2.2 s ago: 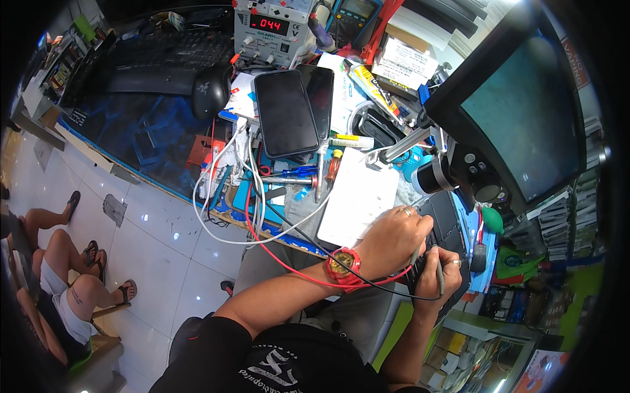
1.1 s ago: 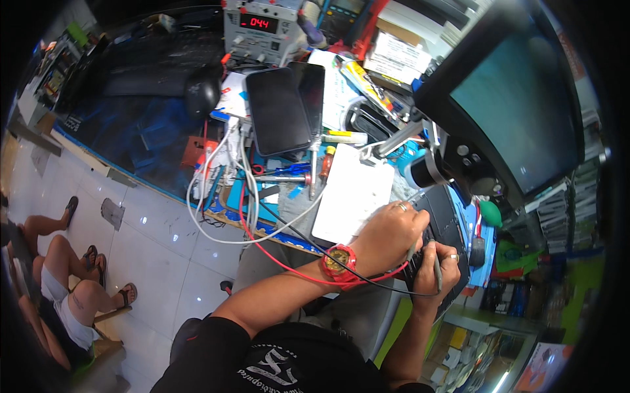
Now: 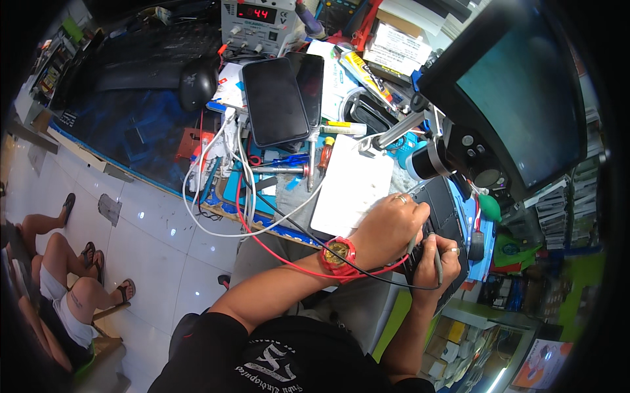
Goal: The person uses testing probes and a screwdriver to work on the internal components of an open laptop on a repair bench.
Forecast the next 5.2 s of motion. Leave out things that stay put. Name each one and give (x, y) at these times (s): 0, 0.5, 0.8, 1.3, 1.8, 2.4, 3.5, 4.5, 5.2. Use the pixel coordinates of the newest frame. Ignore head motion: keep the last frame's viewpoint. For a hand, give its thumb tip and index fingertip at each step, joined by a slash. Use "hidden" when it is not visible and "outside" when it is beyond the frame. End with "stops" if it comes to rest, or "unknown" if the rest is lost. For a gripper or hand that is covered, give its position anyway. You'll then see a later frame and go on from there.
grey test probe with red lead: (411, 244) (413, 242) (413, 243) (398, 216) (224, 299) hidden hidden hidden hidden
grey test probe with black lead: (438, 263) (438, 263) (438, 263) (426, 254) (267, 315) hidden hidden hidden hidden
left hand: (416, 228)/(414, 220) (417, 226)/(415, 218) (417, 226)/(414, 219) (428, 215)/(419, 207) (246, 295)/(253, 298) (182, 258)/(170, 243) (365, 268)/(365, 263) (284, 281)/(279, 273) (268, 271)/(264, 266)
right hand: (434, 236)/(433, 240) (433, 236)/(432, 239) (433, 236)/(432, 239) (426, 242)/(434, 234) (260, 326)/(264, 309) (262, 333)/(265, 316) (444, 293)/(433, 289) (439, 239)/(443, 237) (427, 213)/(429, 214)

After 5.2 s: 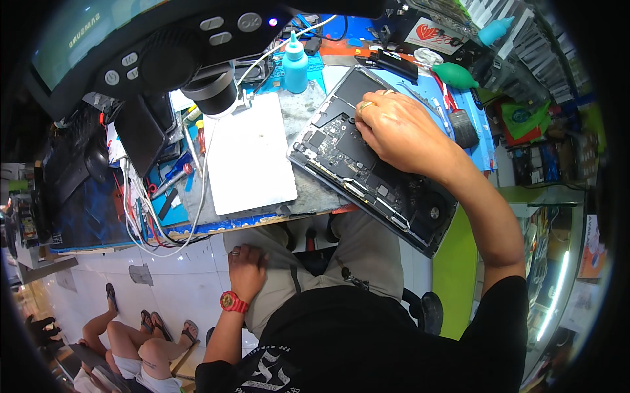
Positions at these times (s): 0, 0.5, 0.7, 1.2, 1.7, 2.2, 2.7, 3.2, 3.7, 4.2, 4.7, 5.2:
slim metal tweezer-like tool: (418, 96) (418, 96) (418, 96) (418, 96) (418, 96) (418, 96) (418, 96) (418, 96) (418, 96) (419, 95) (421, 94) (382, 113)
left hand: (266, 257)/(260, 254) (265, 256)/(261, 254) (266, 256)/(261, 253) (266, 256)/(261, 253) (266, 256)/(261, 253) (265, 255)/(261, 253) (265, 256)/(260, 254) (266, 261)/(262, 254) (273, 262)/(269, 256) (279, 265)/(277, 259) (318, 154)/(320, 144) (316, 171)/(323, 154)
right hand: (363, 123)/(370, 123) (366, 124)/(372, 122) (365, 125)/(373, 121) (364, 127)/(371, 122) (364, 125)/(372, 122) (364, 126)/(368, 121) (363, 128)/(365, 122) (487, 110)/(485, 106) (435, 110)/(433, 106) (413, 95)/(410, 84) (427, 82)/(422, 75) (385, 107)/(385, 102)

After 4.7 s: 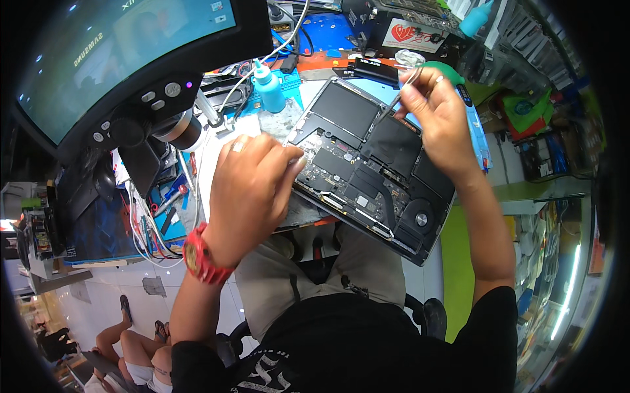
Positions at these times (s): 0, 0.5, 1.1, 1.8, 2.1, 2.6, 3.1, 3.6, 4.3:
slim metal tweezer-like tool: (396, 99) (357, 124) (358, 117) stops
left hand: (295, 170)/(296, 160) (297, 186)/(301, 170) (278, 276)/(280, 272) (269, 276)/(245, 257) stops
right hand: (401, 86)/(396, 79) (359, 117)/(360, 112) (347, 120)/(357, 105) stops

